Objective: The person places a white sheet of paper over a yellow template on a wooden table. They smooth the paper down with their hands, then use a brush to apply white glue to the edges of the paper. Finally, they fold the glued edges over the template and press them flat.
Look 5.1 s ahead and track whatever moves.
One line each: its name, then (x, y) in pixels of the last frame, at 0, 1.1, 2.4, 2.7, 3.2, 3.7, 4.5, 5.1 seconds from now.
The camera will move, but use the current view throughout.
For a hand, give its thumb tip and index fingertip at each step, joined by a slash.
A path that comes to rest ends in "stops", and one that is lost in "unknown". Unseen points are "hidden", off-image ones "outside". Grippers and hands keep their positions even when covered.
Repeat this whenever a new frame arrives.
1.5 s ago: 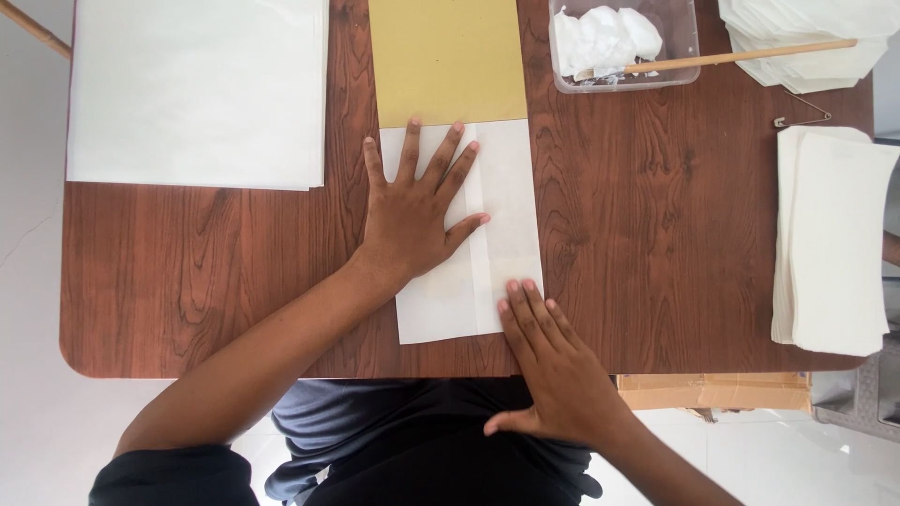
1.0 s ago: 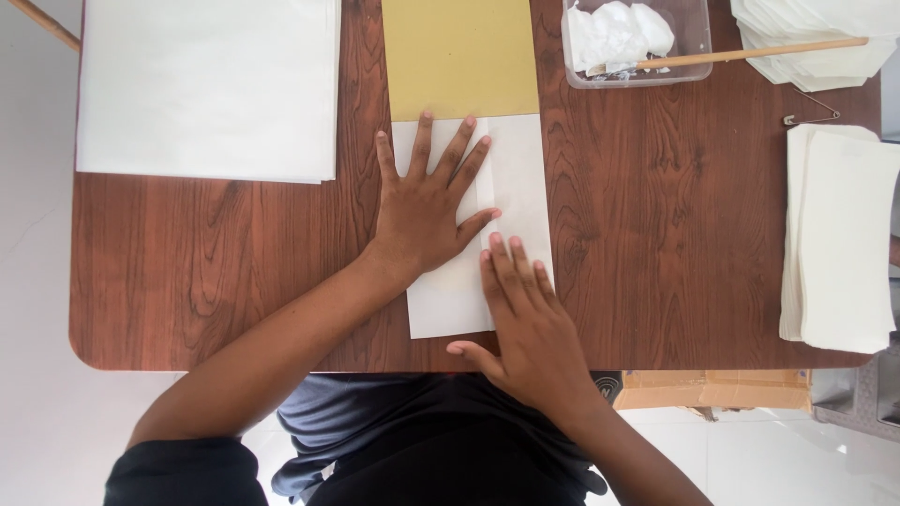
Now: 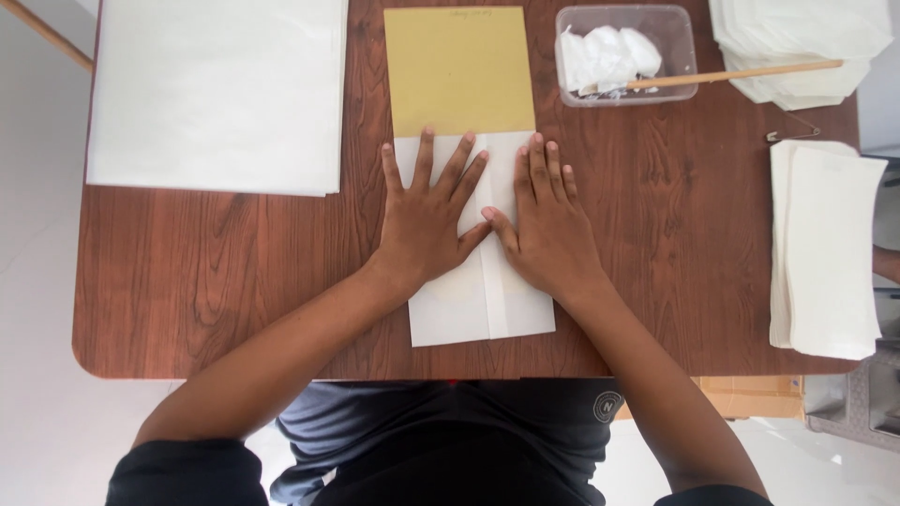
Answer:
white paper sheet: (475, 238) (474, 231) (476, 237) (470, 236) (474, 240) (469, 235) (477, 234) (497, 240)
left hand: (494, 224)/(485, 155) (502, 222)/(488, 146) (497, 223)/(489, 152) (497, 223)/(485, 153) (458, 182)/(468, 147) (450, 180)/(451, 149) (462, 189)/(446, 158) (462, 194)/(458, 155)
right hand: (483, 210)/(518, 152) (446, 362)/(490, 261) (476, 364)/(496, 298) (478, 322)/(490, 265) (481, 306)/(499, 262) (485, 281)/(508, 241) (549, 254)/(581, 205) (693, 122)/(683, 131)

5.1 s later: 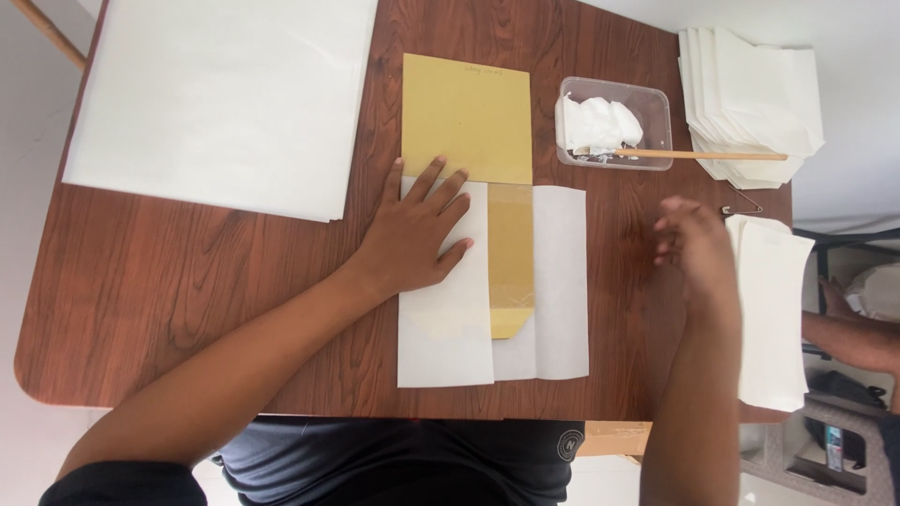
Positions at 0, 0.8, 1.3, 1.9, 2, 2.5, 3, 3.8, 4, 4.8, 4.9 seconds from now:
wooden glue brush: (689, 155) (706, 185) (760, 187) (769, 204) (771, 209) (781, 207) (776, 199) (694, 195) (660, 239) (638, 270) (640, 270)
right hand: (674, 201)/(664, 206) (681, 197)/(683, 205) (771, 169)/(749, 181) (797, 182)/(775, 195) (808, 184)/(784, 198) (827, 187)/(805, 200) (852, 184)/(814, 202) (720, 191)/(717, 203) (652, 225)/(659, 232) (608, 245)/(608, 251) (612, 246)/(615, 250)

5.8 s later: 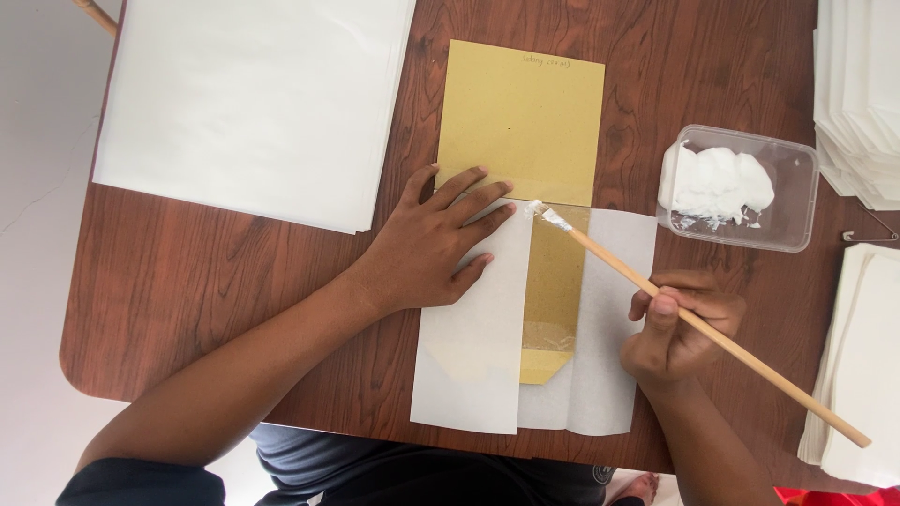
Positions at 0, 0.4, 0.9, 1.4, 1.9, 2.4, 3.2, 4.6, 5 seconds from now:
wooden glue brush: (697, 323) (706, 336) (697, 332) (727, 383) (648, 430) (649, 430) (643, 429) (647, 450) outside
left hand: (489, 255)/(509, 209) (482, 258)/(506, 216) (490, 255)/(508, 209) (495, 272)/(506, 211) (498, 290)/(503, 211) (496, 334)/(507, 211) (498, 332)/(507, 210) (498, 334)/(507, 211) (491, 370)/(509, 209)
right hand: (663, 296)/(656, 296) (669, 300)/(662, 302) (658, 300)/(647, 313) (693, 356)/(686, 343) (619, 398)/(616, 383) (628, 404)/(622, 382) (618, 401)/(616, 391) (642, 440)/(620, 441) outside/(667, 505)

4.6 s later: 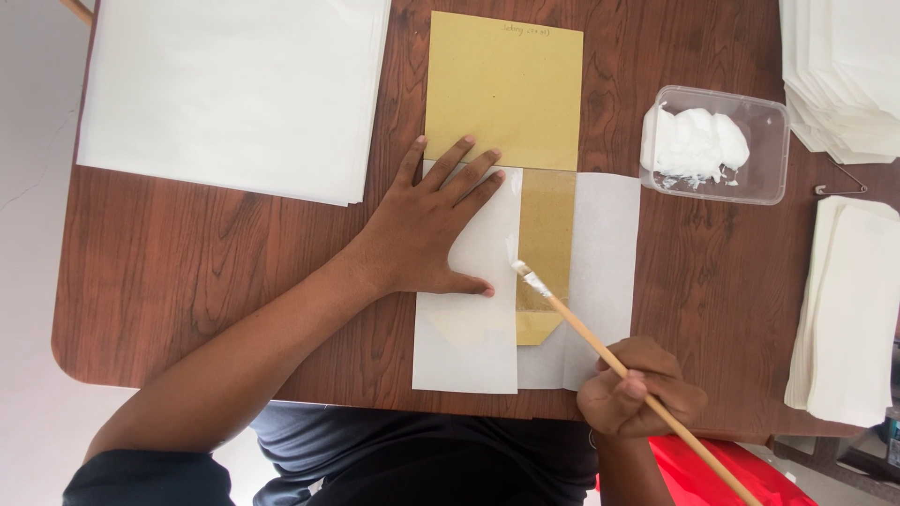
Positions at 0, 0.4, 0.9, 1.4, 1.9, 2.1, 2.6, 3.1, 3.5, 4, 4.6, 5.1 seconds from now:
wooden glue brush: (644, 392) (655, 449) (595, 492) (593, 492) (630, 504) (604, 496) (594, 505) (595, 500) outside (790, 495) (790, 505) outside
left hand: (495, 297)/(497, 176) (490, 332)/(499, 173) (493, 338)/(500, 173) (493, 338)/(500, 172) (492, 339)/(499, 173) (491, 339)/(498, 172) (492, 338)/(496, 172) (491, 339)/(498, 173) (488, 337)/(498, 172) (503, 318)/(505, 175) (566, 337)/(582, 298) (590, 393)/(604, 361)
right hand: (639, 380)/(618, 390) (667, 448)/(665, 444) outside/(604, 494) outside/(603, 498) (629, 500)/outside outside/(622, 500) outside outside/(604, 502) outside outside/(795, 504) outside (685, 502)/(679, 484)

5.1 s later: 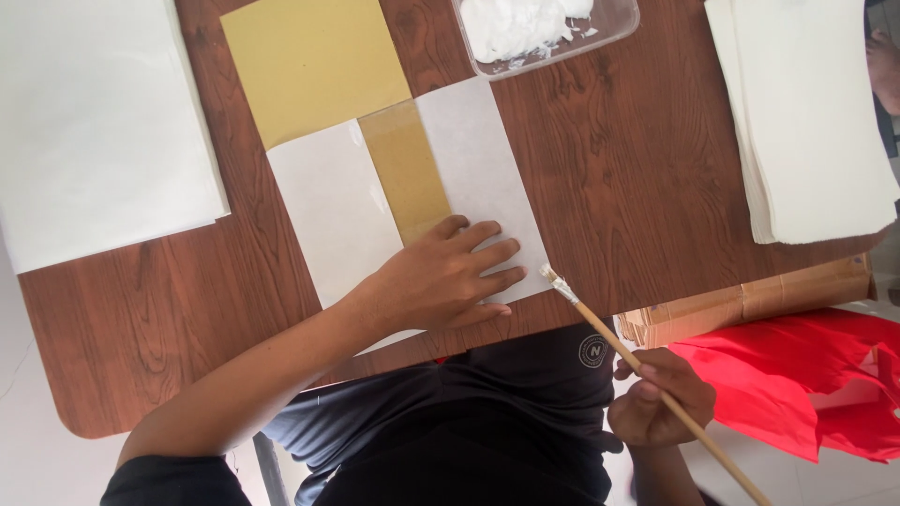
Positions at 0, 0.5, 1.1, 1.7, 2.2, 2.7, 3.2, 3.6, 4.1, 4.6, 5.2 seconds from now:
wooden glue brush: (661, 392) (654, 406) (659, 397) (656, 317) (644, 308) (645, 300) (678, 248) (621, 168) (649, 188) (626, 166) (661, 170)
left hand: (509, 309)/(515, 272) (512, 313)/(522, 272) (508, 315)/(512, 271) (508, 316)/(510, 267) (507, 314)/(510, 263) (507, 314)/(508, 265) (509, 311)/(506, 263) (508, 308)/(506, 273) (507, 307)/(507, 273) (516, 277)/(514, 256) (491, 187)/(483, 147)
right hand: (648, 383)/(644, 367) (647, 393)/(638, 388) (650, 386)/(644, 373) (628, 288)/(625, 280) (621, 284)/(620, 278) (624, 278)/(622, 270) (626, 215)/(617, 205) (572, 134)/(572, 136) (605, 148)/(601, 147) (581, 132)/(578, 138) (608, 129)/(600, 138)

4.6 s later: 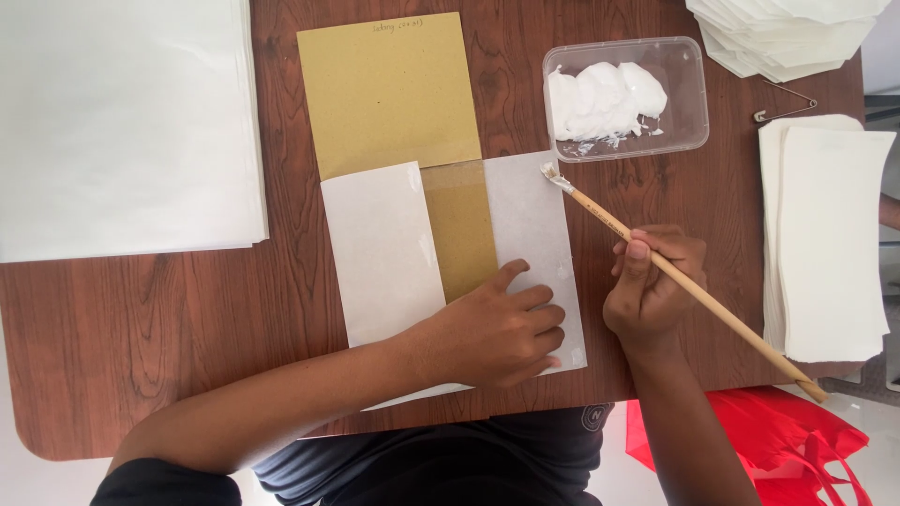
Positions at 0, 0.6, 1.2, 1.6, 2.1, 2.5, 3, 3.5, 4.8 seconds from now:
wooden glue brush: (683, 281) (717, 294) (679, 278) (692, 294) (682, 277) (701, 290) (850, 196) (793, 140) (738, 96)
left hand: (554, 360)/(550, 334) (539, 264)/(535, 221) (539, 257)/(534, 227) (543, 260)/(534, 226) (543, 261)/(533, 227) (544, 263)/(533, 228) (544, 269)/(523, 227) (544, 274)/(531, 225) (381, 261)/(380, 242)
right hand: (646, 239)/(637, 240) (674, 244)/(659, 245) (633, 228)/(639, 236) (661, 235)/(638, 255) (652, 227)/(639, 248) (668, 236)/(655, 258) (858, 165)/(827, 192) (741, 112)/(735, 119) (661, 254)/(655, 269)

